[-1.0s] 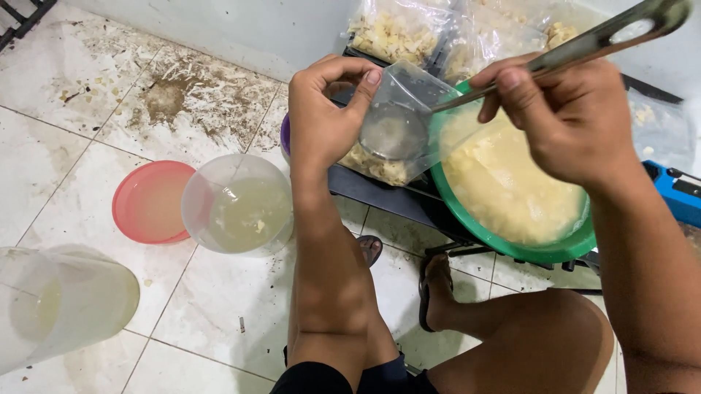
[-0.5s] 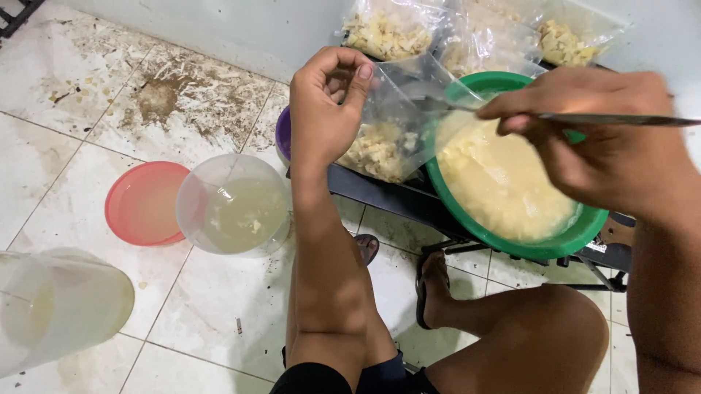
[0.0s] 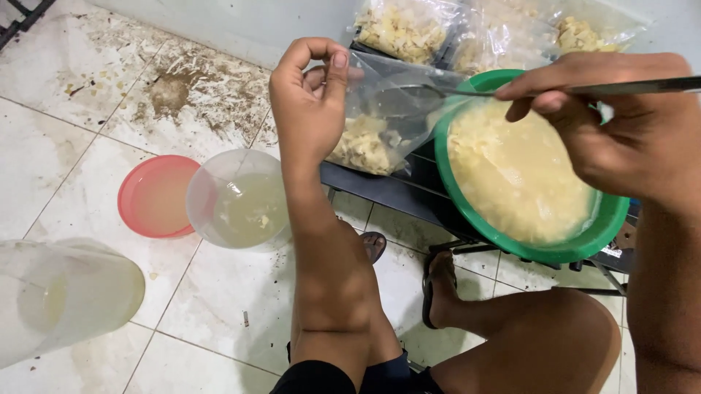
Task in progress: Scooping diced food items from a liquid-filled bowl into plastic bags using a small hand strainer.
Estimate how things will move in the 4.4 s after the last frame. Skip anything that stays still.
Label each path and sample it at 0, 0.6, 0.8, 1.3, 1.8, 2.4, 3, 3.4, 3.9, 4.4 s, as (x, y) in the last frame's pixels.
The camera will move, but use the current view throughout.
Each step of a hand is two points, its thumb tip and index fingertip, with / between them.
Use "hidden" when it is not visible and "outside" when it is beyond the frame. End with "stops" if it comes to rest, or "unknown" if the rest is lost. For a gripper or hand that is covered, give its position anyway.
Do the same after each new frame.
small metal hand strainer: (515, 94) (554, 63) (573, 61) (562, 49) (592, 49) (568, 56) (542, 131) (511, 138) (513, 161) (535, 158)
clear plastic bag of diced food: (386, 118) (366, 116) (366, 117) (362, 114) (376, 113) (398, 127) (401, 119) stops
left hand: (348, 61)/(343, 56) (472, 156)/(479, 117) (452, 158)/(455, 121) (438, 105)/(456, 85) (476, 124)/(476, 117) (361, 57)/(360, 53) (383, 56)/(388, 49) (389, 60)/(396, 54) stops
right hand: (523, 93)/(513, 90) (530, 59)/(508, 61) (533, 51)/(507, 57) (526, 28)/(498, 37) (532, 13)/(507, 30) (580, 7)/(544, 32) (509, 123)/(498, 113) (471, 137)/(461, 129) (479, 155)/(474, 150) (500, 150)/(496, 147)

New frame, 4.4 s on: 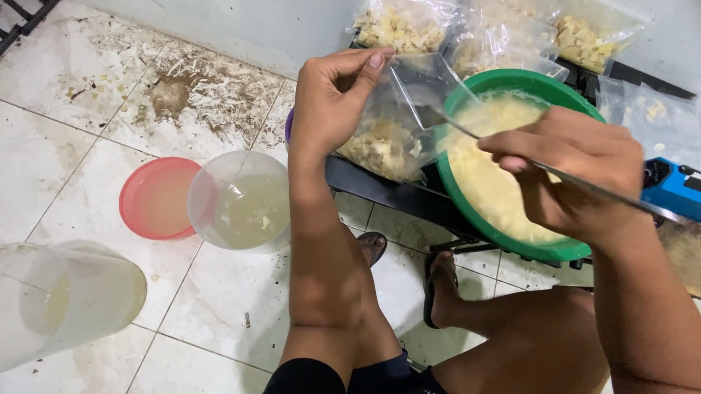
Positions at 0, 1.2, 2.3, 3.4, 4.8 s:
small metal hand strainer: (515, 156) (641, 84) outside stops
clear plastic bag of diced food: (396, 120) (395, 119) (523, 153) (601, 190) outside
left hand: (383, 61)/(390, 53) (376, 54)/(381, 45) (574, 49)/(577, 44) outside outside
right hand: (494, 149)/(490, 145) outside/(689, 146) (670, 231)/(627, 237) (525, 236)/(546, 220) outside

